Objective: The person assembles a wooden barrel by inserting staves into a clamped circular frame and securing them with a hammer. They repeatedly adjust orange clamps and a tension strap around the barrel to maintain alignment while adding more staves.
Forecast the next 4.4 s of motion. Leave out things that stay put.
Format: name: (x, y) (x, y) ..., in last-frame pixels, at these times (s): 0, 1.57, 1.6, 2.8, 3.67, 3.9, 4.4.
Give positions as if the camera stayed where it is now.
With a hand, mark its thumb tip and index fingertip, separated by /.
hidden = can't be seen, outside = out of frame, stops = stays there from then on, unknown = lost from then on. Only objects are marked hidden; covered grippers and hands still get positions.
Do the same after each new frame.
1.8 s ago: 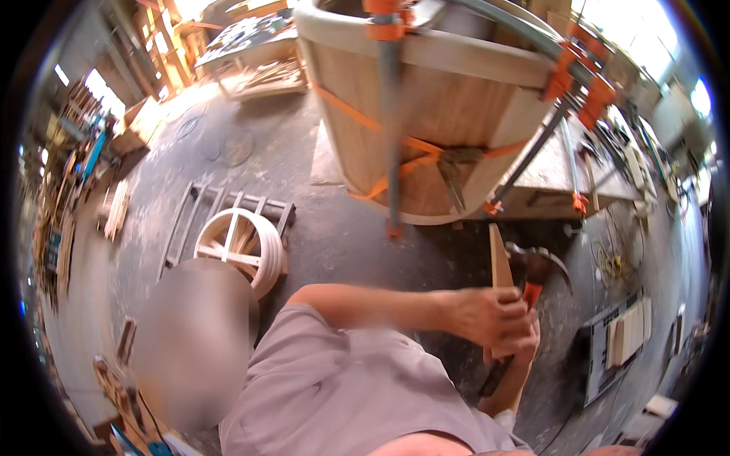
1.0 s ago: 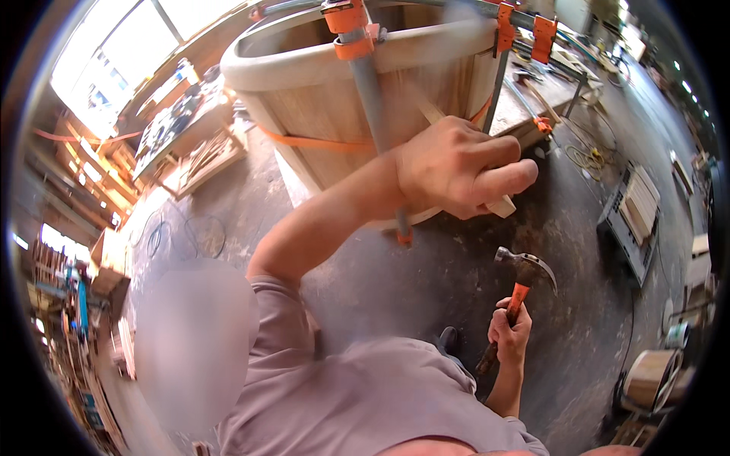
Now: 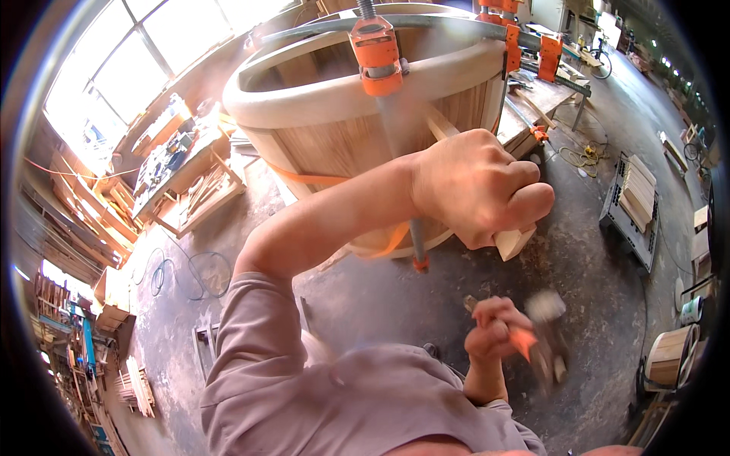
claw hammer with orange and black handle: (522, 340) (460, 379) (463, 386) (419, 370) (395, 360) (462, 361) (502, 312)
tapered wooden wedge: (477, 182) (419, 203) (416, 204) (370, 213) (331, 214) (439, 235) (466, 180)
left hand: (509, 218)/(517, 201) (456, 244)/(443, 234) (456, 245)/(442, 235) (401, 249)/(381, 232) (362, 245)/(341, 234) (449, 260)/(448, 251) (494, 201)/(486, 187)
right hand: (495, 313)/(494, 313) (439, 361)/(446, 356) (440, 365)/(447, 359) (403, 348)/(412, 347) (386, 339)/(384, 337) (445, 343)/(441, 344) (486, 299)/(489, 290)

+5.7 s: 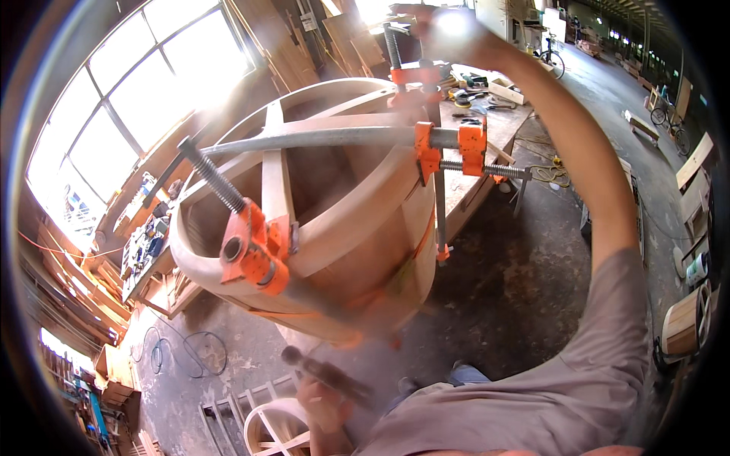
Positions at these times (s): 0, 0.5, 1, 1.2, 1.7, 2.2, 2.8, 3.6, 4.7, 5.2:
claw hammer with orange and black handle: (324, 378) (364, 413) (382, 387) (381, 388) (403, 388) (370, 358) (356, 386) (337, 402) (361, 407) (474, 389)
tapered wooden wedge: hidden hidden (403, 407) (397, 410) (400, 394) (402, 377) (367, 408) (347, 422) (346, 434) (417, 381)
orange pipe clamp: (417, 91) (405, 97) (412, 96) (416, 85) (410, 86) (418, 78) (401, 95) hidden hidden hidden
left hand: (348, 389)/(335, 393) (380, 403)/(374, 409) (409, 389)/(399, 392) (400, 389)/(393, 390) (428, 387)/(423, 391) (413, 377)/(400, 360) (376, 402)/(370, 401) (359, 408)/(352, 416) (376, 419)/(367, 413) (435, 363)/(438, 371)
right hand: (411, 31)/(399, 19) (334, 49)/(342, 42) (351, 43)/(349, 41) (354, 44)/(349, 43) (364, 32)/(361, 37) (373, 22)/(390, 10) (332, 66)/(348, 51) (288, 101)/(288, 82) (387, 429)/(382, 416) (449, 405)/(454, 407)

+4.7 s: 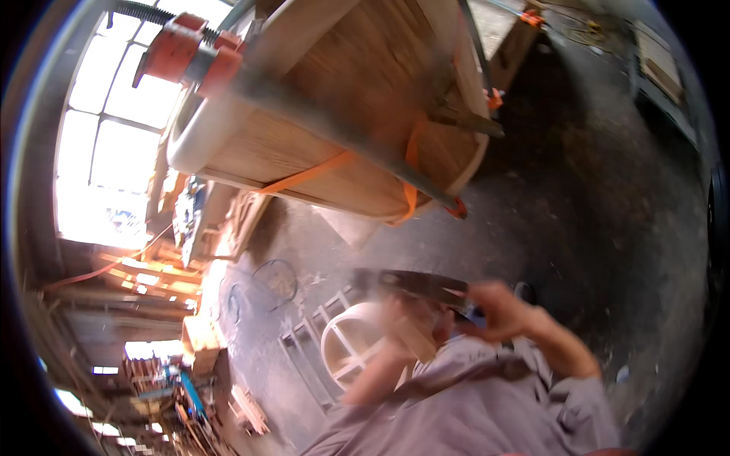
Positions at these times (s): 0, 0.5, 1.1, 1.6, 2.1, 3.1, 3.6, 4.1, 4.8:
claw hammer with orange and black handle: (428, 296) (556, 262) (534, 279) (546, 275) (553, 256) (602, 226) (631, 207) (629, 183) (601, 193)
tapered wooden wedge: (413, 336) (493, 237) (438, 134) (450, 133) (453, 111) (513, 53) (529, 36) (535, 26) (525, 41)
left hand: (448, 311)/(436, 303) (512, 210)/(521, 218) (484, 128)/(473, 120) (501, 152)/(482, 131) (503, 135)/(484, 112) (534, 71)/(526, 45) (539, 44)/(535, 23) (541, 25)/(538, 8) (535, 44)/(532, 21)
right hand: (463, 323)/(455, 305) (531, 284)/(536, 287) (506, 290)/(504, 288) (506, 277)/(505, 266) (513, 259)/(511, 257) (560, 220)/(551, 232) (592, 205)/(578, 214) (597, 186)/(580, 199) (573, 207)/(564, 214)

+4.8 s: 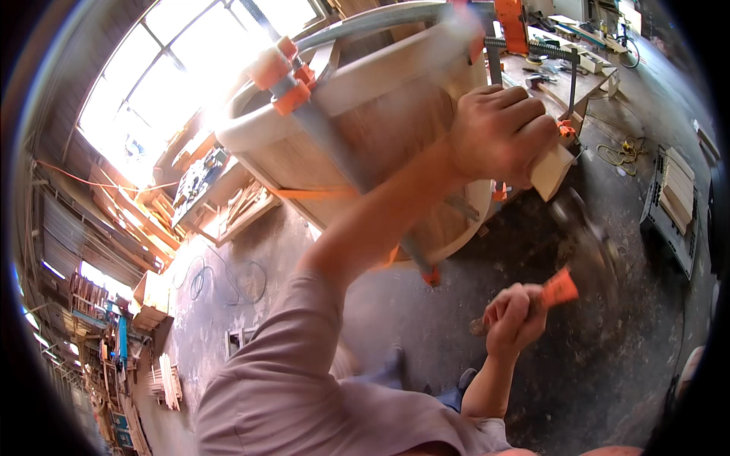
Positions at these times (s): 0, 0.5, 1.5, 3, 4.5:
claw hammer with orange and black handle: (557, 291) (538, 335) (498, 362) (417, 386) (320, 383)
tapered wooden wedge: (527, 148) (484, 166) (420, 210) (355, 229) (268, 233)
left hand: (536, 153)/(537, 134) (514, 184)/(506, 161) (443, 220)/(431, 197) (388, 253)/(363, 230) (276, 274)/(268, 242)
right hand: (526, 295)/(518, 301) (500, 312)/(495, 313) (462, 337)/(459, 340) (389, 355)/(393, 356) (322, 330)/(329, 335)

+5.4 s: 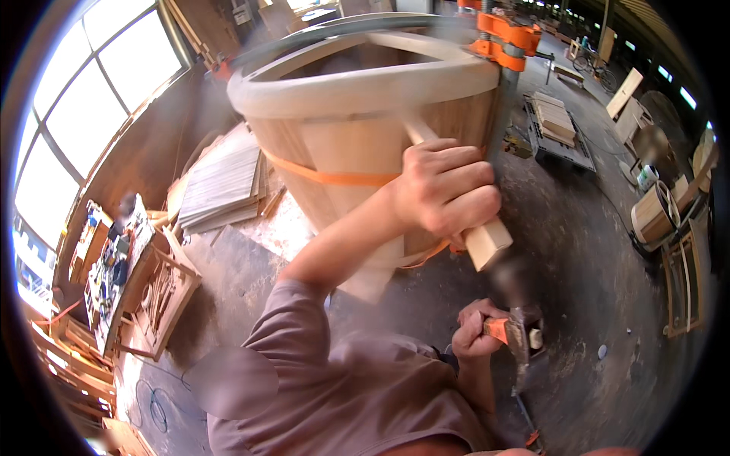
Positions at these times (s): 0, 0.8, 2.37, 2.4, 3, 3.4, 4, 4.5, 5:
claw hammer with orange and black handle: (502, 331) (517, 209) (504, 161) (510, 161) (493, 190) (485, 183) (471, 220) (536, 214) (549, 111)
tapered wooden wedge: (456, 199) (491, 230) (484, 197) (492, 198) (479, 211) (478, 201) (468, 228) (540, 194) (485, 55)
orange pipe clamp: (508, 43) (506, 47) (488, 46) (497, 46) (476, 71) (471, 50) (488, 45) stops
left hand: (489, 215)/(469, 200) (506, 229)/(506, 212) (504, 197)/(501, 183) (502, 197)/(499, 184) (484, 216)/(485, 190) (487, 213)/(484, 173) (479, 211)/(468, 192) (545, 199)/(534, 176) (486, 76)/(480, 32)
right hand: (470, 312)/(476, 312) outside outside outside outside (448, 11)/(447, 7) (526, 190)/(524, 172) (536, 234)/(534, 231) (550, 141)/(549, 140)

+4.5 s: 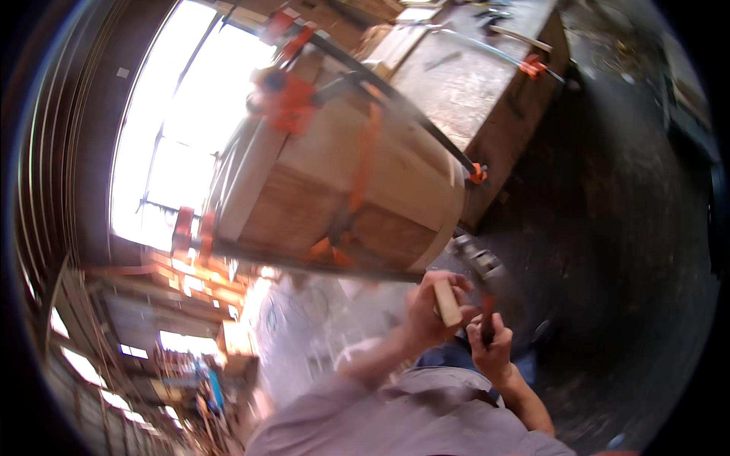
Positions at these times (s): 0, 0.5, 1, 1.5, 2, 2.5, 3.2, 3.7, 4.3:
claw hammer with orange and black handle: (488, 306) (590, 116) outside (291, 46) (251, 54) (449, 23) (467, 65) stops
tapered wooden wedge: (445, 302) (248, 173) (263, 159) (269, 153) (266, 161) (206, 233) (432, 141) (383, 100) (391, 78)
orange pipe clamp: (291, 34) (291, 34) (291, 34) (291, 34) (291, 34) (291, 34) (291, 34) (292, 53) (290, 37)
left hand: (474, 306)/(452, 273) (258, 200)/(218, 167) (260, 192)/(243, 167) (269, 180)/(244, 168) (268, 188)/(247, 179) (227, 228)/(213, 229) (433, 143)/(415, 132) (377, 108)/(371, 104) (393, 101)/(371, 100)
right hand: (472, 329)/(471, 325) (574, 186)/(578, 182) outside (282, 34)/(272, 31) (262, 51)/(271, 50) (458, 24)/(467, 41) (325, 1)/(316, 6) (219, 60)/(223, 59) (223, 43)/(211, 52)

